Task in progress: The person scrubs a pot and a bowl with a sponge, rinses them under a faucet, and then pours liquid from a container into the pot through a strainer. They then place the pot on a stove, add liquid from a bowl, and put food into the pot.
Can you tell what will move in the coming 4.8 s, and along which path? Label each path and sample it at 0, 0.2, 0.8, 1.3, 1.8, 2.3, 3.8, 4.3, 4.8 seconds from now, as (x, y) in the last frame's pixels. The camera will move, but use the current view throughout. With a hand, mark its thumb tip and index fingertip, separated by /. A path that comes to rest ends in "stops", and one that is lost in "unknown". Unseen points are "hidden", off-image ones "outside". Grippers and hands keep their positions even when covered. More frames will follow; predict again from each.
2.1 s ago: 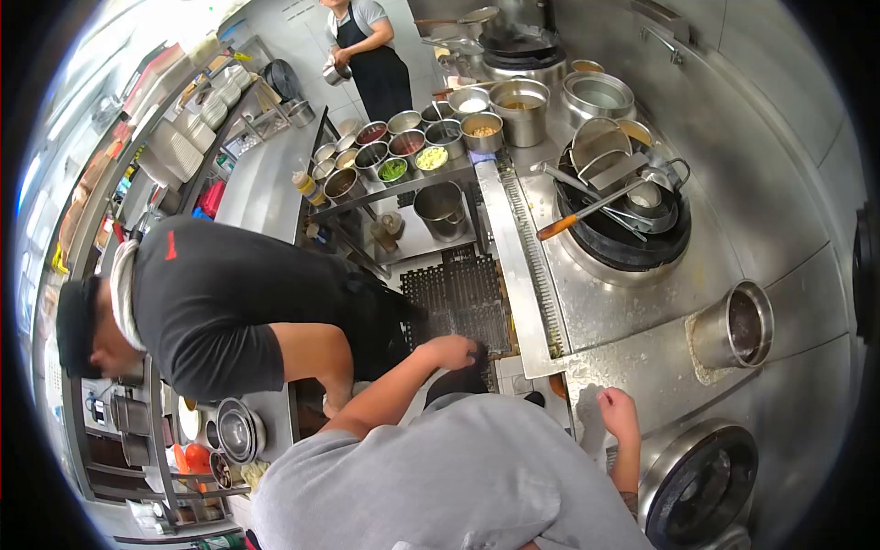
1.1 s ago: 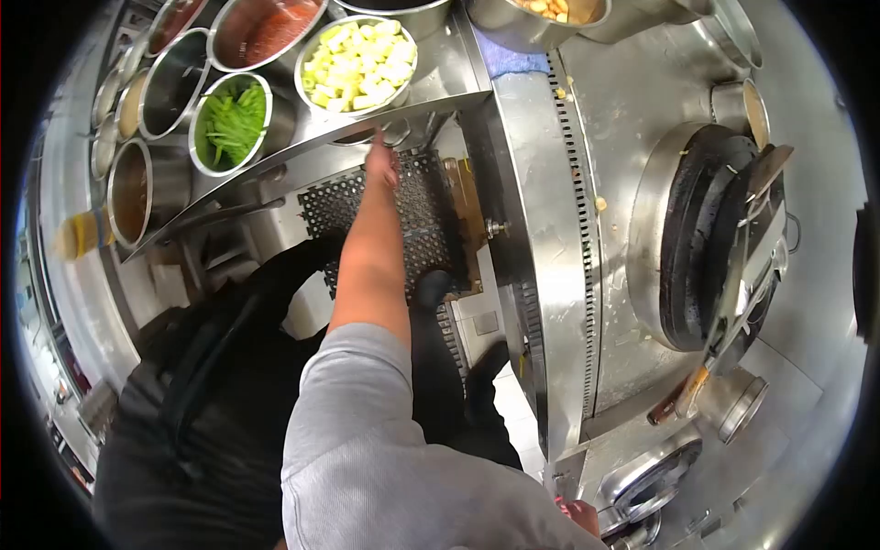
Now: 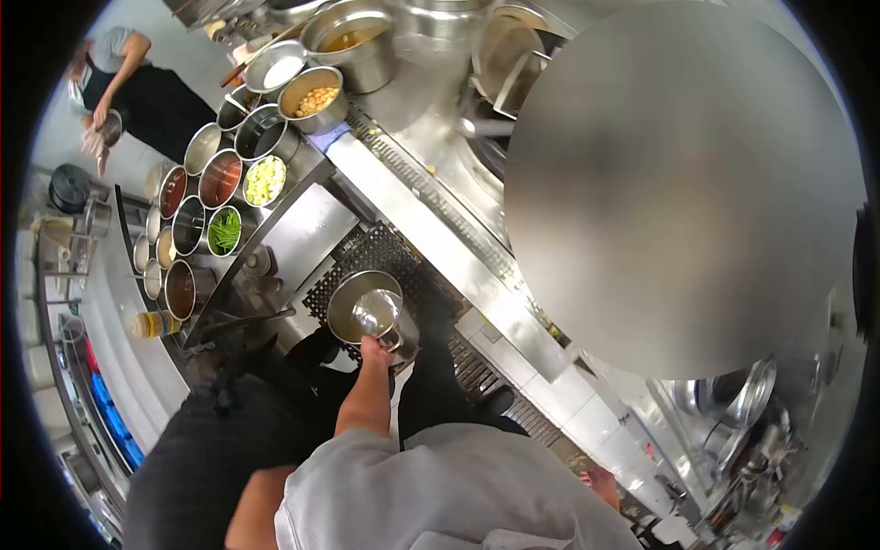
steel two-handled stockpot: (369, 312) (403, 344) (498, 443) (582, 503) (635, 509) (668, 468) (646, 364) (638, 362) (638, 327)
left hand: (374, 327)/(378, 323) (400, 358)/(403, 356) (458, 445)/(457, 444) (535, 496)/(524, 495) (601, 478)/(593, 472) (638, 417)/(627, 418) (605, 287)/(602, 294) (602, 276)/(599, 285) (615, 238)/(601, 248)
right hand: (589, 466)/(584, 470) (575, 485)/(569, 486) (573, 487)/(571, 487) (601, 472)/(597, 463) (661, 487)/(656, 484) (698, 452)/(690, 453) (704, 323)/(693, 335) (702, 316)/(697, 325) (703, 293)/(701, 297)

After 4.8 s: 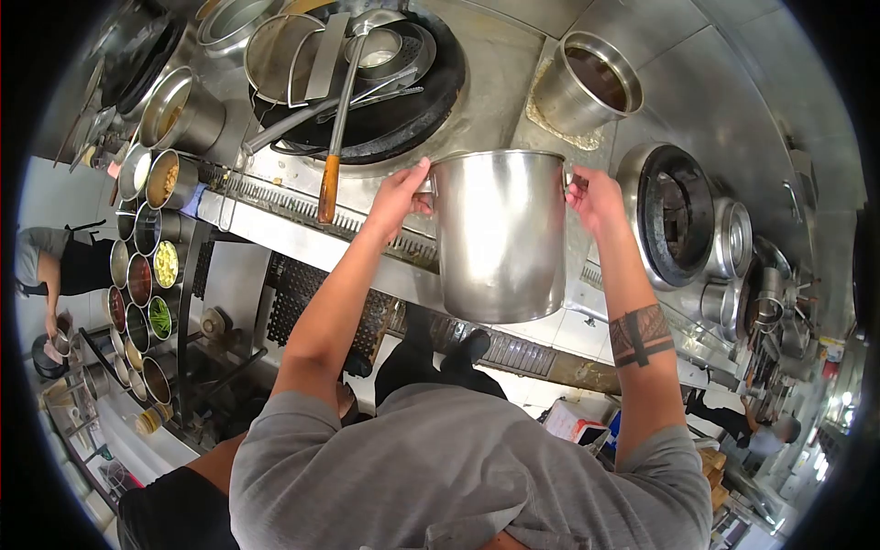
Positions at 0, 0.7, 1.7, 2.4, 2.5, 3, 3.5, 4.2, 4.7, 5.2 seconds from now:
steel two-handled stockpot: (500, 234) (508, 168) (669, 326) (728, 372) (732, 353) (732, 317) (743, 314) (731, 310) stops
soapy pale sponge: hidden hidden hidden (725, 307) (725, 307) (725, 307) (727, 297) (743, 307) (755, 315) (786, 214)
left hand: (424, 158)/(429, 172) (429, 138)/(437, 172) (606, 334)/(610, 314) (701, 358)/(710, 343) (710, 351)/(715, 337) (716, 341)/(716, 341) (736, 348)/(738, 341) (727, 305)/(729, 289) stops
right hand: (576, 164)/(576, 169) (537, 73)/(543, 76) (731, 347)/(732, 331) (736, 391)/(740, 392) (742, 371)/(746, 373) (745, 336)/(744, 332) (721, 304)/(724, 291) (715, 305)/(717, 295) (757, 313)/(758, 307) (790, 210)/(795, 195)

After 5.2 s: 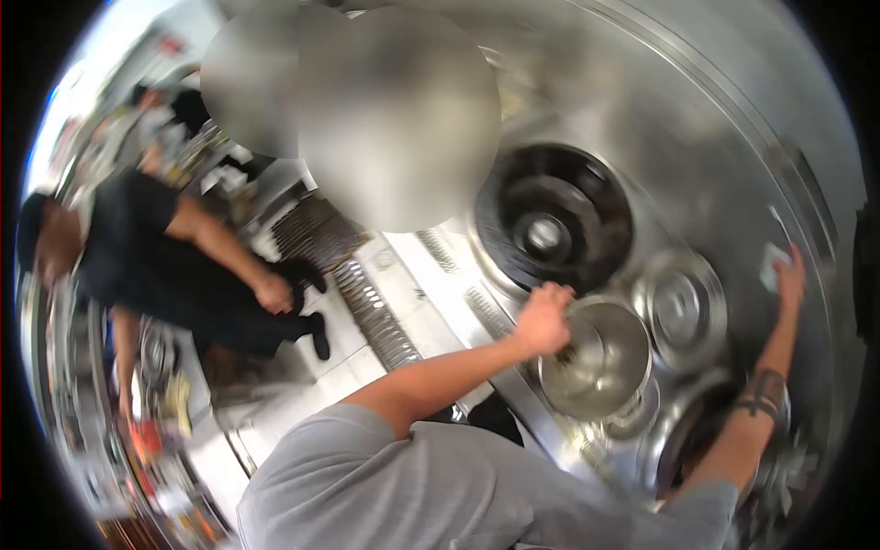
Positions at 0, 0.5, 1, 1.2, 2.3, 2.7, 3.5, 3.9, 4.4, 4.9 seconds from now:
steel two-handled stockpot: (594, 359) (593, 360) (596, 362) (595, 360) (589, 356) (595, 358) (605, 368) (596, 370) (595, 370) (578, 369)
soapy pale sponge: (774, 265) (766, 293) (638, 405) (638, 398) hidden hidden (592, 345) hidden hidden hidden
metal swivel faucet: (781, 225) (786, 293) (788, 316) stops
left hand: (563, 319)/(570, 288) (560, 320)/(568, 289) (579, 317)/(586, 294) (577, 314)/(584, 293) (566, 311)/(566, 299) (577, 315)/(577, 301) (578, 328)/(579, 312) (569, 330)/(564, 315) (569, 324)/(564, 308) (545, 325)/(545, 312)
right hand: (781, 258)/(791, 235) (766, 286)/(779, 264) (624, 413)/(638, 399) (619, 409)/(634, 397) (568, 347)/(569, 332) (570, 334)/(570, 325) (578, 368)/(584, 362) (539, 363)/(539, 361) (538, 396)/(545, 384) (512, 389)/(527, 380)

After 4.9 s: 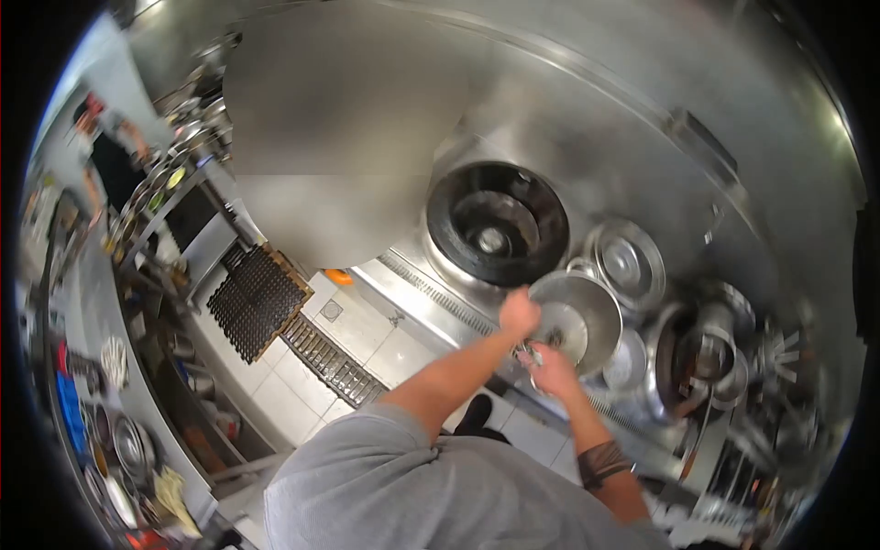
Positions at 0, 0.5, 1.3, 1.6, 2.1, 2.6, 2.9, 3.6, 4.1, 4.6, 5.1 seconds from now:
steel two-handled stockpot: (569, 324) (563, 352) (590, 327) (593, 326) (586, 315) (595, 323) (595, 318) (598, 323) (597, 329) (602, 315) (597, 319)
soapy pale sponge: hidden hidden (603, 292) (586, 302) hidden hidden hidden hidden (569, 297) (578, 265) (631, 338)
left hand: (532, 299)/(527, 290) (528, 322)/(531, 304) (561, 296)/(566, 279) (563, 300)/(567, 282) (554, 299)/(553, 282) (558, 305)/(560, 285) (560, 304)/(560, 280) (563, 306)/(567, 278) (561, 296)/(558, 294) (574, 319)/(558, 290) (569, 327)/(578, 312)
right hand: (530, 354)/(536, 345) (539, 385)/(541, 383) (605, 308)/(606, 308) (582, 318)/(579, 314) (555, 352)/(547, 348) (540, 340)/(531, 330) (540, 320)/(538, 316) (573, 349)/(571, 348) (569, 303)/(572, 297) (573, 263)/(580, 254) (623, 336)/(629, 322)

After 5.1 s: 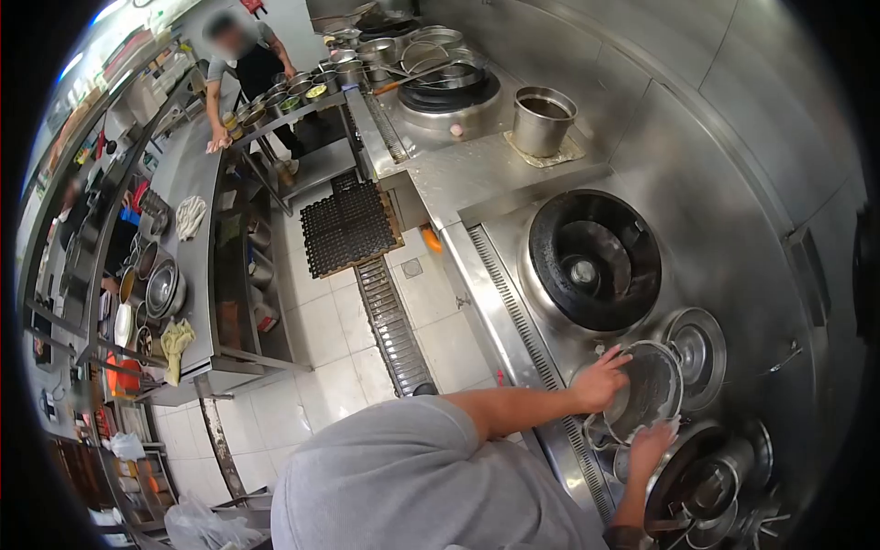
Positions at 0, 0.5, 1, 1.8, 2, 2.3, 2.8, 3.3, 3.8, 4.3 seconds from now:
steel two-handled stockpot: (637, 393) (636, 393) (635, 397) (637, 408) (635, 404) (638, 409) (632, 414) (627, 413) (618, 412) (621, 406)
soapy pale sponge: (657, 429) (622, 440) (645, 450) (655, 368) (647, 411) (645, 368) (639, 376) (633, 388) (654, 394) (643, 399)
left hand: (609, 387)/(624, 377) (591, 419)/(602, 395) (632, 408)/(625, 405) (638, 357)/(634, 364) (632, 360)/(620, 371) (628, 364)/(618, 378) (629, 374)/(620, 386) (632, 368)/(612, 387) (646, 340)/(646, 350) (639, 345)/(634, 349)
right hand: (651, 423)/(664, 413) (615, 440)/(632, 431) (646, 450)/(654, 452) (649, 381)/(666, 368) (644, 409)/(660, 393) (647, 385)/(659, 377) (632, 393)/(648, 384) (639, 403)/(652, 392) (660, 401)/(667, 394) (642, 411)/(655, 402)

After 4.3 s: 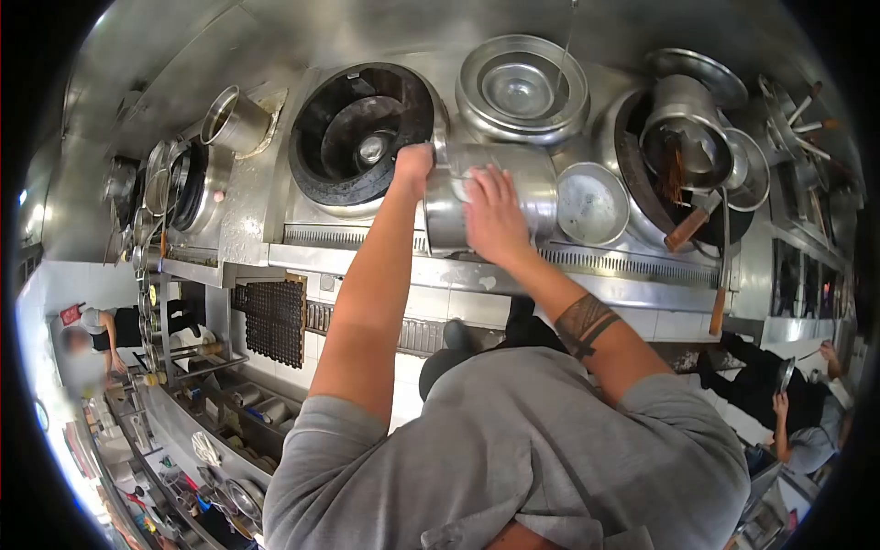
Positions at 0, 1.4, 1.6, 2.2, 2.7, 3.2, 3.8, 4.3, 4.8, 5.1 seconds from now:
steel two-handled stockpot: (491, 198) (495, 185) (488, 183) (483, 193) (493, 191) (498, 206) (490, 214) (492, 218) (499, 186) (498, 184)
soapy pale sponge: (469, 184) (590, 215) stops
shallow steel bowl: (520, 87) (520, 87) (516, 88) (519, 78) (529, 78) (528, 130) (554, 177) (501, 183) (466, 136) (549, 80)
left hand: (431, 148)/(437, 153) (488, 157)/(473, 145) (522, 181)/(498, 146) (515, 165)/(491, 141) (526, 141)/(511, 146) (502, 168)/(492, 154) (461, 165)/(447, 150) (444, 170)/(441, 178) (463, 121)/(457, 128) (481, 149)/(472, 161)
right hand: (479, 194)/(482, 172) (556, 112)/(569, 102) (541, 93)/(545, 90) (537, 88)/(534, 83) (546, 90)/(550, 80) (553, 148)/(559, 134) (577, 194)/(583, 180) (527, 197)/(538, 178) (509, 120)/(508, 116) (573, 91)/(581, 56)

